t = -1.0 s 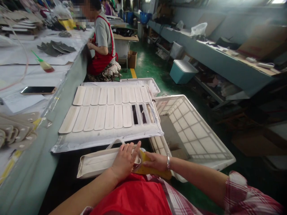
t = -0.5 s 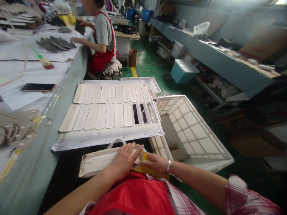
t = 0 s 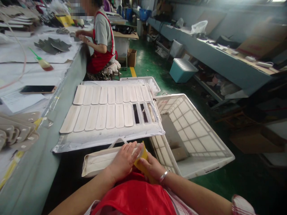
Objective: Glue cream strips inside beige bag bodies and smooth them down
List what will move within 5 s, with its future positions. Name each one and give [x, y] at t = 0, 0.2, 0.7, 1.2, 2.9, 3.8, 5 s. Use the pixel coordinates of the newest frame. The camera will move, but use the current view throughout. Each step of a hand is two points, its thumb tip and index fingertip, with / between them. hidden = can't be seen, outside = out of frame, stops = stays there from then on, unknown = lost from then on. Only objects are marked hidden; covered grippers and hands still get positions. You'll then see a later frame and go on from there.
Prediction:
beige bag body: [109, 161] [109, 162] [112, 163] [112, 163] [117, 162] [104, 169] [111, 168]
yellow plastic scraper: [144, 164] [144, 163] [151, 168] [113, 137] [100, 145] [128, 173] [74, 208]
left hand: [131, 163]/[141, 145] [134, 164]/[141, 144] [79, 169]/[78, 155] [67, 158]/[87, 151] [81, 158]/[90, 153] [85, 160]/[94, 156] [62, 166]/[87, 155]
right hand: [139, 158]/[140, 156] [140, 159]/[142, 160] [153, 163]/[155, 163] [99, 137]/[107, 138] [76, 155]/[92, 153] [115, 167]/[123, 168] [74, 195]/[79, 194]

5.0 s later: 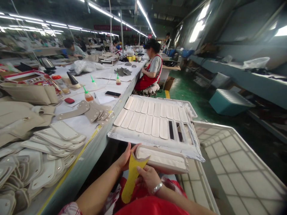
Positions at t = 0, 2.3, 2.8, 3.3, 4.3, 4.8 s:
beige bag body: [161, 161] [160, 162] [160, 161] [159, 163] [157, 157] [157, 157]
yellow plastic scraper: [133, 176] hidden [193, 144] [189, 150] hidden hidden
left hand: [131, 142]/[142, 144] [157, 149]/[153, 143] [141, 147]/[143, 144] [144, 147]/[144, 144] [125, 143]/[125, 140] [65, 121]/[66, 119]

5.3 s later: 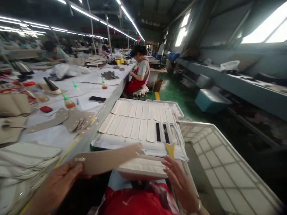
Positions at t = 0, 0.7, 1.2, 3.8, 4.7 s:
beige bag body: [143, 168] [143, 168] [143, 168] [143, 168] [138, 165]
beige studded base panel: [78, 155] [135, 170] [135, 172] [148, 168] [135, 170]
right hand: [171, 170]/[167, 160] [167, 166]/[169, 173] [169, 166]/[171, 170] unknown

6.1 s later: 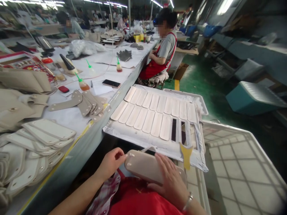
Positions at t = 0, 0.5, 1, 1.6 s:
beige bag body: [152, 170] [149, 167] [150, 165] [154, 173]
left hand: [127, 155]/[125, 158] [128, 157]/[124, 161] [127, 157]/[124, 158] [138, 167]/[143, 149]
right hand: [154, 181]/[157, 156] [138, 177]/[140, 153] [138, 176]/[136, 156] [141, 179]/[141, 157]

